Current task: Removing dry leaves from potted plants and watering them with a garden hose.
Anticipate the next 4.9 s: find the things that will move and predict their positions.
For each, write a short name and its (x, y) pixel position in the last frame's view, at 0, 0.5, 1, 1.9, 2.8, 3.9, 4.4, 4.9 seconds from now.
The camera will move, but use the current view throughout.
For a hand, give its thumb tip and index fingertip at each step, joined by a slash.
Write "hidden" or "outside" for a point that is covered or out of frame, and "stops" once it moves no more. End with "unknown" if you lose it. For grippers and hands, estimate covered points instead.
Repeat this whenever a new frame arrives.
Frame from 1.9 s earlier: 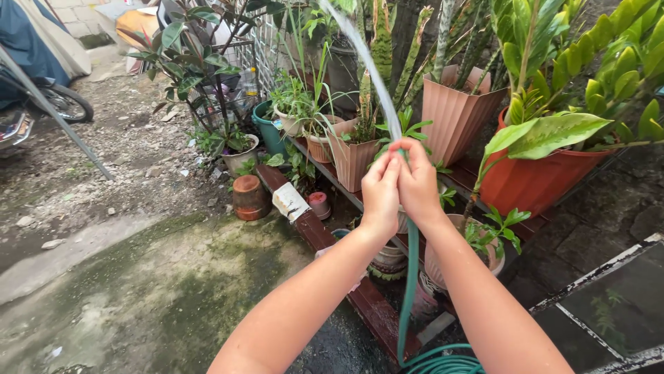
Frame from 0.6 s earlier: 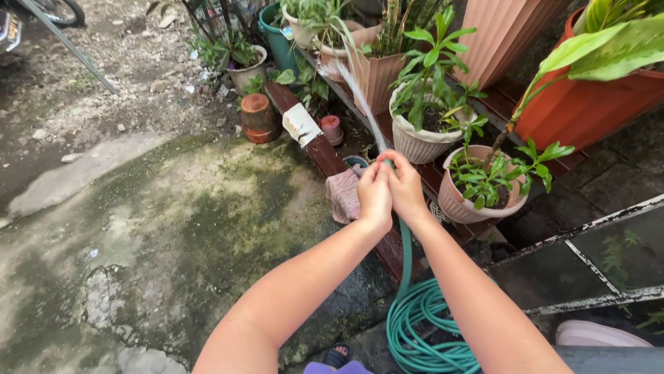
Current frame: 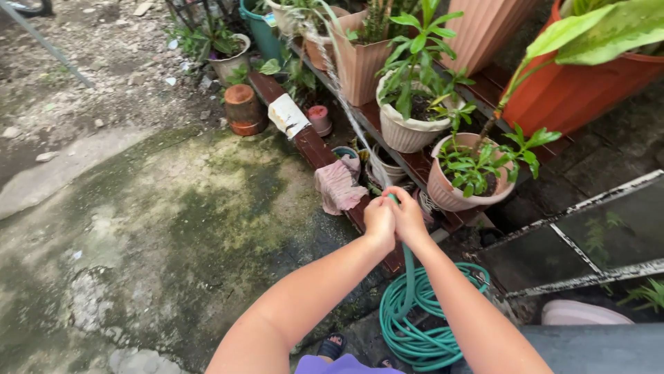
green garden hose: (410, 291) (438, 314) (453, 321) (368, 263) (344, 259) (346, 266) (359, 266) (349, 263)
left hand: (389, 196)/(394, 193) (469, 213)/(474, 210) (569, 231)/(572, 224) (285, 123)/(296, 129) (287, 148)/(306, 146) (288, 155)/(307, 155) (304, 166)/(323, 169) (298, 156)/(319, 158)
right hand: (389, 199)/(386, 194) (467, 215)/(466, 207) (570, 233)/(571, 224) (323, 139)/(321, 133) (291, 150)/(290, 144) (291, 155)/(290, 152) (309, 168)/(308, 165) (303, 157)/(301, 152)

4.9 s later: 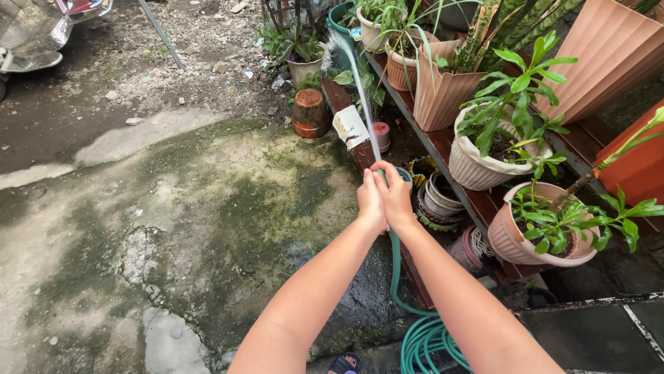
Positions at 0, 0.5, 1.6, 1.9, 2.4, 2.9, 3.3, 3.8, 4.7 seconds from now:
green garden hose: (395, 286) (400, 282) (409, 285) (400, 261) (429, 259) (443, 253) (468, 268) (470, 299) (480, 333)
left hand: (366, 171)/(384, 178) (361, 166)/(380, 170) (369, 168)/(385, 172) (410, 141)/(424, 151) (417, 139)/(434, 145) (484, 126)/(495, 143) (499, 143)/(515, 158) (501, 184)/(519, 194) (585, 265)/(583, 275)
right hand: (375, 174)/(373, 168) (368, 169)/(367, 165) (377, 173)/(376, 168) (420, 148)/(422, 141) (428, 146)/(430, 138) (498, 133)/(500, 126) (510, 149)/(512, 142) (515, 190)/(516, 182) (596, 261)/(601, 256)

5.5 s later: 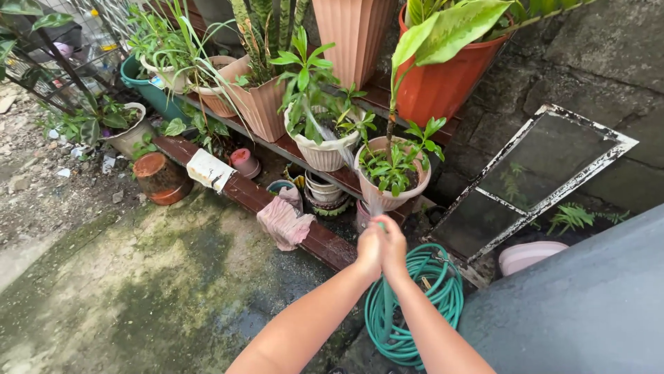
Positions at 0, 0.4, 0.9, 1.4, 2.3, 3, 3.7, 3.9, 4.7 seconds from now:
green garden hose: (389, 306) (394, 300) (434, 287) (476, 273) (476, 278) (480, 276) (476, 274) (455, 283) (439, 293)
left hand: (368, 224)/(380, 228) (394, 221)/(401, 232) (471, 208)/(463, 221) (490, 250)/(494, 250) (492, 260)/(483, 258) (491, 195)/(486, 206) (454, 247)/(453, 250) (442, 263)/(441, 264) (434, 255)/(435, 255)
right hand: (369, 231)/(368, 224) (395, 241)/(398, 227) (449, 227)/(446, 234) (496, 196)/(489, 199) (453, 198)/(472, 211) (486, 237)/(485, 227) (488, 217)/(504, 202) (470, 255)/(477, 243) (441, 251)/(446, 249)

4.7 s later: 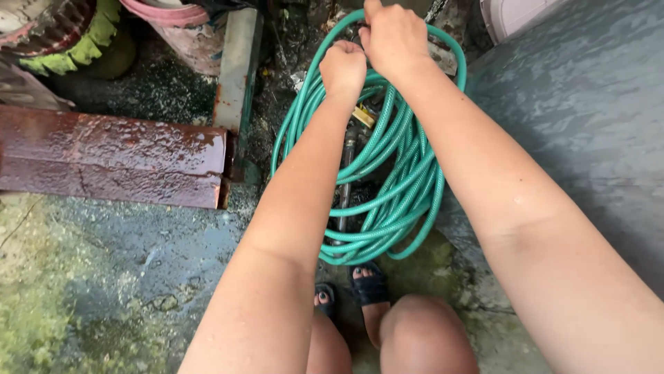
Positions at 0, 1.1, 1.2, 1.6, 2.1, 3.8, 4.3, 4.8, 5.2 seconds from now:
left hand: (355, 51)/(357, 51) (350, 50)/(355, 51) (350, 54)/(356, 56) outside unknown
right hand: (364, 30)/(374, 17) (361, 21)/(388, 2) (368, 21)/outside outside unknown

